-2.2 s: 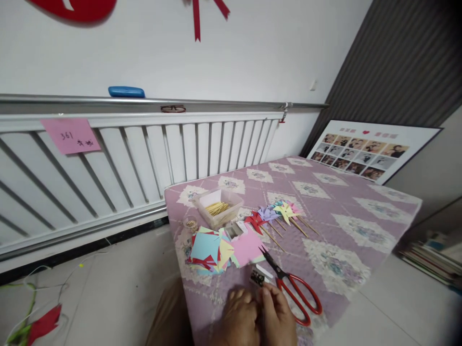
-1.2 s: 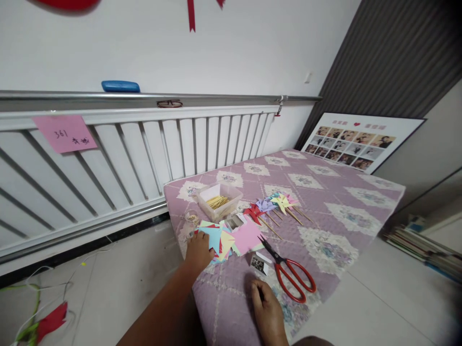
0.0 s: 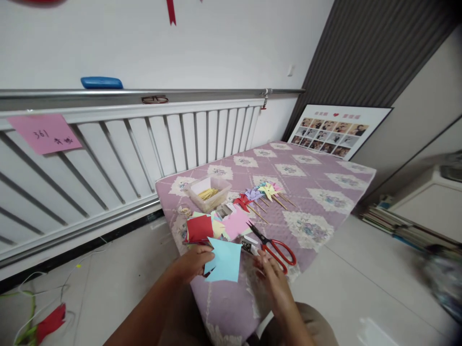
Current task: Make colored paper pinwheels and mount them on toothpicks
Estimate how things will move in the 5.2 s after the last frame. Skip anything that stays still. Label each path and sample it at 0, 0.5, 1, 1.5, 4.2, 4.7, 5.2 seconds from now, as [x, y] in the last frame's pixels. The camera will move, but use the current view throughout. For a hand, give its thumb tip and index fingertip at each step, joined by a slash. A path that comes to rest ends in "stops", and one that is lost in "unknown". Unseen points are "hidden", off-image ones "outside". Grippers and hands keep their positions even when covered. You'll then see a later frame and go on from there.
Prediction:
light blue paper square: [223, 260] [235, 305] [235, 291] [237, 300] stops
left hand: [217, 254]/[212, 262] [227, 285]/[229, 288] [232, 278]/[235, 279] [234, 283]/[235, 286] stops
right hand: [262, 255]/[256, 250] [238, 287]/[241, 293] [243, 281]/[241, 280] [241, 281]/[245, 285] [247, 275]/[248, 282] [247, 276]/[247, 284] [245, 277]/[243, 285]

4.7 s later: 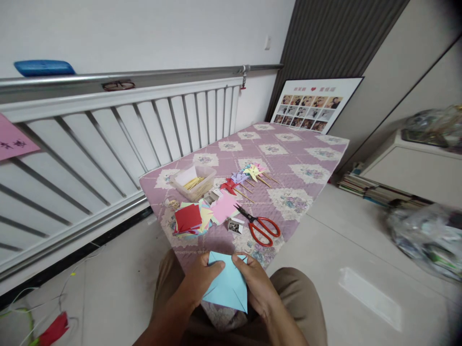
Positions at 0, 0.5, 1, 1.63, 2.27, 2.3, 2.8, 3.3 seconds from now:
light blue paper square: [227, 280] [224, 278] [220, 277] [232, 260] [228, 255] [228, 255] [220, 253] [211, 244]
left hand: [224, 261]/[223, 264] [223, 260]/[222, 262] [219, 259]/[218, 262] [211, 254]/[219, 251] [226, 270]/[226, 252] [226, 267]/[225, 251] [217, 258]/[218, 245] [208, 252]/[208, 238]
right hand: [232, 254]/[234, 261] [230, 255]/[229, 262] [227, 264]/[222, 263] [238, 251]/[237, 249] [235, 252]/[232, 248] [235, 253]/[232, 249] [242, 249]/[235, 253] [260, 229]/[259, 223]

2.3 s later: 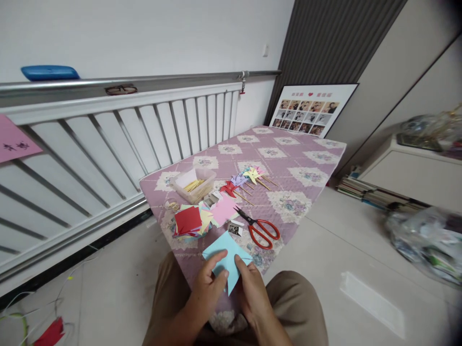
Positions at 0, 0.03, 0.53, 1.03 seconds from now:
light blue paper square: [227, 258] [228, 257] [220, 255] [211, 246]
left hand: [226, 272]/[226, 254] [225, 270]/[225, 253] [217, 261]/[217, 247] [208, 254]/[208, 240]
right hand: [235, 254]/[232, 251] [235, 255]/[231, 251] [241, 251]/[235, 255] [259, 232]/[258, 226]

